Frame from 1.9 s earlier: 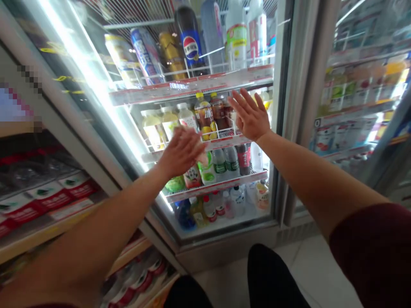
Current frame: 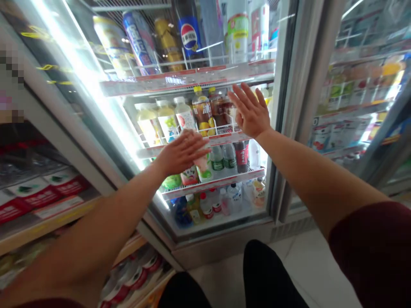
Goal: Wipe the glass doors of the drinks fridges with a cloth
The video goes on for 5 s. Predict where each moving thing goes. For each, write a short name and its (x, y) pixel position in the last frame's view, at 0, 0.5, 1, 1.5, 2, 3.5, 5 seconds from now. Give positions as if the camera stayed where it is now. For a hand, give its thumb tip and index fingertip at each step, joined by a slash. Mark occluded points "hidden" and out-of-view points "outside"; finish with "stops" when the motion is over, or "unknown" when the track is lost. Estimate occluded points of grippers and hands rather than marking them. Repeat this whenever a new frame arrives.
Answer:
beige cleaning cloth: (197, 152) (192, 131) (198, 121) (199, 124) (197, 129) (202, 157) (151, 152)
left hand: (195, 156)/(208, 145) (195, 139)/(201, 129) (202, 137)/(211, 120) (202, 141)/(213, 127) (199, 145)/(211, 129) (206, 165)/(217, 155) (155, 161)/(151, 138)

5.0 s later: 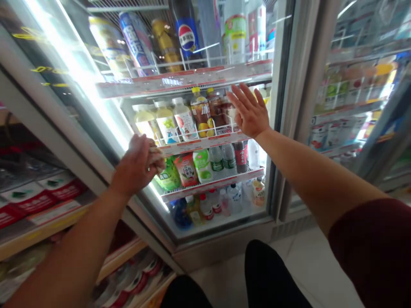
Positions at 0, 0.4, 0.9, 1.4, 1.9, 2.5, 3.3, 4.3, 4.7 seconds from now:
beige cleaning cloth: (150, 154) (146, 147) (139, 152) (135, 156) (151, 138) (177, 108) (212, 104) (209, 100) (234, 72)
left hand: (155, 163)/(150, 140) (153, 163)/(147, 145) (154, 166)/(140, 143) (155, 168)/(135, 149) (172, 153)/(156, 131) (194, 133)/(183, 107) (219, 120)/(212, 99) (161, 140)/(151, 116) (161, 141)/(150, 116)
right hand: (236, 113)/(226, 91) (236, 113)/(226, 93) (237, 113)/(225, 93) (236, 112)/(224, 92) (236, 112)/(224, 93) (238, 111)/(224, 93) (230, 115)/(222, 92) (201, 125)/(193, 107) (221, 99)/(214, 76)

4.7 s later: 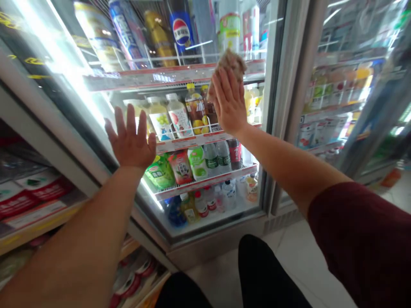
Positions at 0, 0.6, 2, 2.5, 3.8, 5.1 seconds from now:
beige cleaning cloth: (229, 70) (242, 50) (231, 34) (232, 33) (163, 92) (231, 96)
right hand: (216, 96)/(209, 73) (234, 74)/(224, 54) (213, 65)/(209, 41) (224, 73)/(213, 41) (173, 115)/(151, 100) (230, 115)/(218, 101)

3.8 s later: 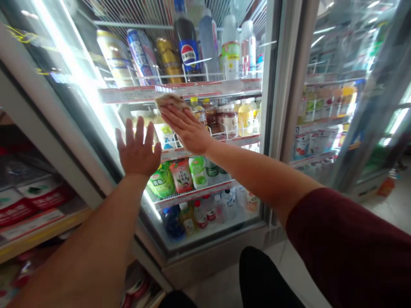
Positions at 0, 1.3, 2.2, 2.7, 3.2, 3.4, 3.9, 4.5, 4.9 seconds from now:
beige cleaning cloth: (171, 105) (232, 109) (265, 85) (234, 63) (201, 70) (189, 85) (170, 78) (153, 85) (136, 82)
right hand: (179, 126)/(159, 112) (231, 125)/(220, 112) (254, 103)/(252, 86) (227, 86)/(220, 69) (198, 101)/(183, 77) (190, 114)/(172, 95) (178, 114)/(158, 94) (157, 113)/(131, 93) (146, 112)/(121, 92)

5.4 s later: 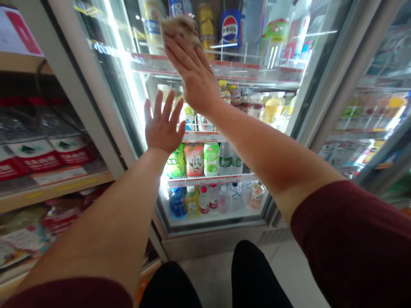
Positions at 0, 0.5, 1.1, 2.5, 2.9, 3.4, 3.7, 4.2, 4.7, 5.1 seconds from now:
beige cleaning cloth: (181, 33) (211, 61) (221, 79) (225, 99) (216, 76) (200, 77) (189, 91) (157, 93) (136, 77) (145, 61)
left hand: (186, 124)/(184, 99) (187, 124)/(185, 99) (188, 125)/(182, 101) (232, 124)/(232, 116) (225, 115)/(226, 87) (219, 122)/(210, 94) (203, 129)/(196, 101) (180, 131)/(171, 106) (165, 122)/(152, 91) (172, 111)/(160, 77)
right hand: (187, 83)/(165, 57) (210, 95)/(190, 70) (222, 110)/(204, 90) (263, 119)/(262, 98) stops

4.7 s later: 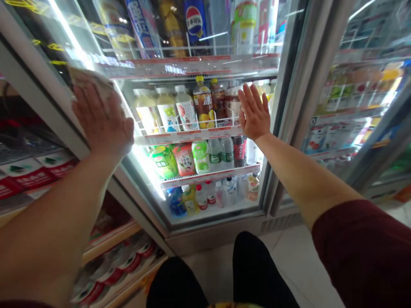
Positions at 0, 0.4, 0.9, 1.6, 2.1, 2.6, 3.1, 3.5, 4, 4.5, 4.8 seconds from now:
beige cleaning cloth: (94, 87) (100, 69) (136, 61) (203, 98) (216, 77) (178, 73) (160, 110) (137, 117) (139, 139) (123, 140) (94, 110)
left hand: (136, 128)/(118, 98) (141, 116)/(124, 83) (172, 116)/(160, 83) (206, 128)/(210, 109) (219, 114)/(224, 93) (197, 119)/(196, 94) (177, 136)/(172, 113) (164, 144)/(153, 121) (161, 156)/(151, 135) (150, 157)/(139, 134) (136, 141)/(116, 114)

